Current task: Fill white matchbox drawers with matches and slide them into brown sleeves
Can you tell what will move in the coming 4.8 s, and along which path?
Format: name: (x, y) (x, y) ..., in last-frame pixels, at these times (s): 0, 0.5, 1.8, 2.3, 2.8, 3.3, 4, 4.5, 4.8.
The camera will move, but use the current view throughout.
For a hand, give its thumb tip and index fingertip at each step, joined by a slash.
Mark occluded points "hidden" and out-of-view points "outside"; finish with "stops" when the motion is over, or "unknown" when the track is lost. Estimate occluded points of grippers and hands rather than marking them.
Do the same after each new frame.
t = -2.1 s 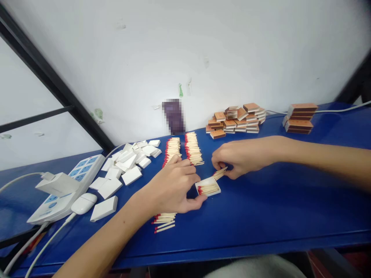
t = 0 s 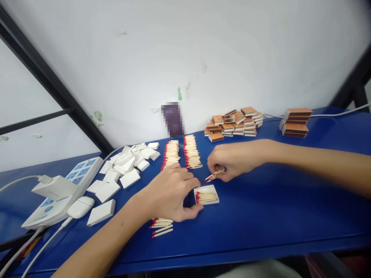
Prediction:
small bunch of red-tipped matches: (213, 176) (209, 185) (205, 188) (205, 188) (206, 188) (207, 189) hidden hidden hidden
left hand: (200, 207)/(198, 192) (204, 203)/(198, 190) (204, 204)/(198, 189) (203, 204)/(199, 189) (206, 205)/(203, 188) (205, 205)/(203, 197) (206, 205)/(202, 193) (205, 205)/(199, 195) (204, 203)/(203, 182)
right hand: (225, 176)/(225, 177) (220, 188)/(219, 188) (212, 184)/(215, 190) (213, 183)/(215, 191) (214, 182)/(213, 187) (216, 184)/(211, 186) (213, 186)/(209, 185) (203, 166)/(205, 170) (201, 168)/(198, 170)

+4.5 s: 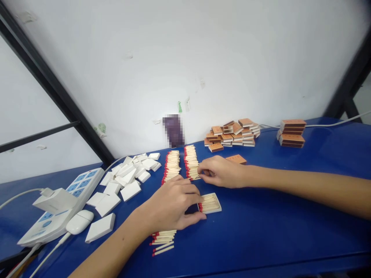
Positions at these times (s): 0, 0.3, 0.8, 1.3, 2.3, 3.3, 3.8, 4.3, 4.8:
left hand: (207, 219)/(200, 208) (205, 217)/(204, 194) (187, 182)/(188, 183) (189, 192)/(193, 187) (194, 199)/(194, 189) (195, 200)/(195, 184) (194, 198)/(194, 184) stops

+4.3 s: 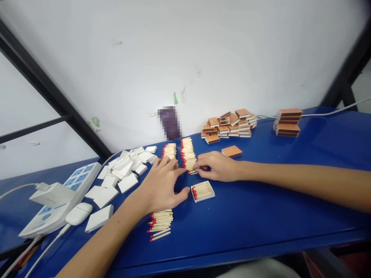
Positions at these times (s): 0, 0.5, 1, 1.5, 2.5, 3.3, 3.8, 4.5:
left hand: (188, 188)/(188, 173) (189, 189)/(188, 173) (190, 189)/(188, 174) (191, 189)/(189, 175) (183, 183)/(190, 178) (190, 181)/(189, 179) (191, 176)/(187, 176) (192, 172)/(189, 174)

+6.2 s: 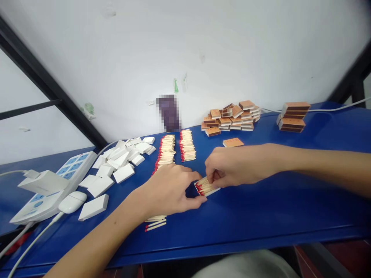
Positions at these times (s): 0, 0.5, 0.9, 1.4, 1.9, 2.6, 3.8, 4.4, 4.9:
white matchbox drawer: (207, 186) (204, 180) (204, 181) (205, 182) (205, 181) (206, 181) (202, 174) stops
brown matchbox sleeve: (233, 143) (233, 143) (233, 143) (233, 143) (233, 143) (233, 143) (229, 146) (220, 169) (220, 169)
left hand: (204, 199)/(198, 189) (199, 188)/(192, 181) (190, 179)/(190, 181) (197, 180)/(193, 183) (201, 188)/(196, 180) (204, 190)/(203, 179) (200, 180)/(207, 173) (201, 179)/(202, 174) (202, 180)/(202, 175)
right hand: (218, 183)/(224, 190) (211, 177)/(211, 180) (213, 176)/(213, 181) (211, 176)/(214, 181) (209, 175)/(211, 177) (210, 183)/(210, 176) (236, 149)/(234, 151) (223, 182)/(219, 170) (220, 181)/(220, 169)

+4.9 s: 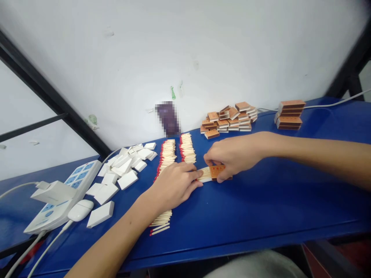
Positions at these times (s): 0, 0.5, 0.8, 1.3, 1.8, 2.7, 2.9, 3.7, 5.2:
white matchbox drawer: (205, 175) (205, 177) (206, 179) (203, 183) (207, 191) (241, 125) (247, 114) hidden hidden
brown matchbox sleeve: (220, 171) (219, 172) (219, 172) (210, 179) (212, 186) (248, 124) (254, 114) (296, 115) hidden
white matchbox drawer: hidden hidden hidden hidden hidden hidden hidden (145, 151) (197, 190)
left hand: (202, 182)/(203, 177) (204, 187)/(209, 169) (205, 189)/(209, 170) (211, 197)/(209, 172) (210, 194)/(207, 183) (165, 153)/(164, 146) (150, 153)/(148, 144) (151, 149)/(154, 142) (201, 177)/(202, 180)
right hand: (220, 183)/(219, 171) (222, 184)/(216, 172) (224, 185)/(215, 173) (217, 191)/(212, 178) (220, 198)/(214, 187) unknown

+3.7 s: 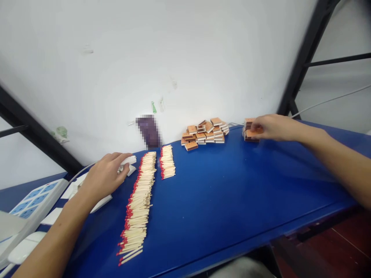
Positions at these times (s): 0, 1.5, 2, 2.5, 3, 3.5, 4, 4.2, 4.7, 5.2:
white matchbox drawer: (122, 167) (175, 206) stops
brown matchbox sleeve: (191, 146) (191, 146) (191, 146) (191, 146) (192, 150) (193, 154) stops
left hand: (129, 164)/(132, 157) (177, 192)/(179, 194) (175, 228)/(195, 224) unknown

